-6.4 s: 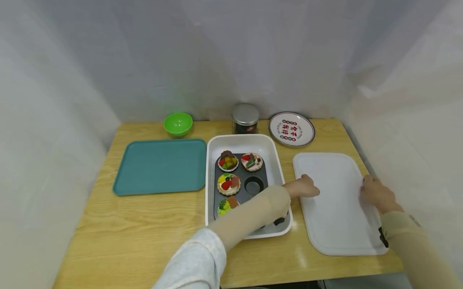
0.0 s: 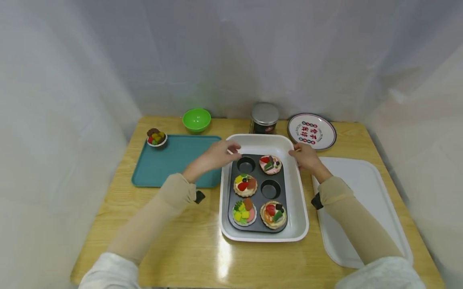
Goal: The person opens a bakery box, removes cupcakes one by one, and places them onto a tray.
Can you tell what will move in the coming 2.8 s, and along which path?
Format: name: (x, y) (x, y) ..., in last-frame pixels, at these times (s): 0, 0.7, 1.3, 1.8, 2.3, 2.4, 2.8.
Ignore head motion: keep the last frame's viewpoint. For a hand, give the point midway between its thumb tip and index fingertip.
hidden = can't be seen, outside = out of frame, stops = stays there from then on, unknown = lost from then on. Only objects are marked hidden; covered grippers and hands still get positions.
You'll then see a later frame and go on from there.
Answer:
cream cupcake with strawberry and yellow fruit: (245, 185) (245, 185) (246, 186) (245, 186) (247, 177) (246, 174) (234, 154)

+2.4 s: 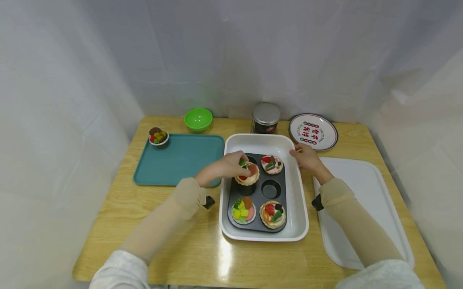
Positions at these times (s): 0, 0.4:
cream cupcake with strawberry and yellow fruit: (247, 173) (235, 153)
left hand: (243, 167) (232, 148)

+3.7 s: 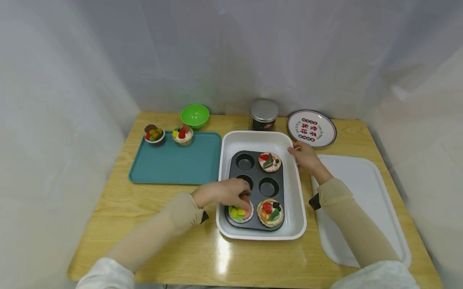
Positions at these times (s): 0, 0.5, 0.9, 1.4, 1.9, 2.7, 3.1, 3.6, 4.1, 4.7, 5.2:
pink cupcake with yellow fruit and wafer: (241, 210) (241, 210) (241, 211) (245, 205) (244, 175) (211, 130) (211, 133) stops
left hand: (244, 199) (241, 208) (240, 208) (243, 200) (239, 167) (206, 125) (205, 129) (205, 130) (203, 131) (239, 124) (265, 154)

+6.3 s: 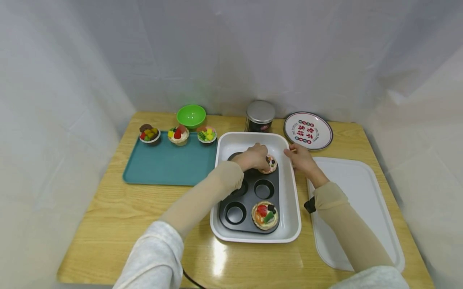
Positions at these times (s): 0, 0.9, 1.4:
pale pink cupcake with strawberry and blueberry: (267, 164) (269, 157) (253, 146)
left hand: (259, 163) (261, 156) (248, 147)

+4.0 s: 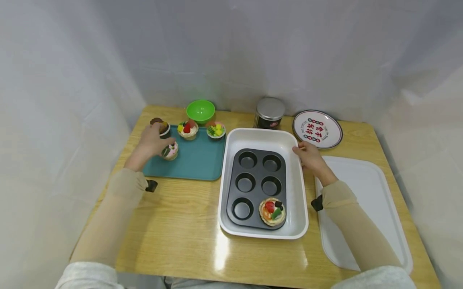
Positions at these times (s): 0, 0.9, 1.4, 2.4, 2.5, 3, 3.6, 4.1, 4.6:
caramel-drizzled cupcake with berries and leaf: (272, 211) (272, 211) (272, 211) (273, 212) (273, 212) (274, 211) (278, 192) (234, 145) (204, 143)
left hand: (168, 132) (258, 157) (270, 191) (269, 211) (269, 210) (270, 208) (273, 189) (232, 141) (201, 137)

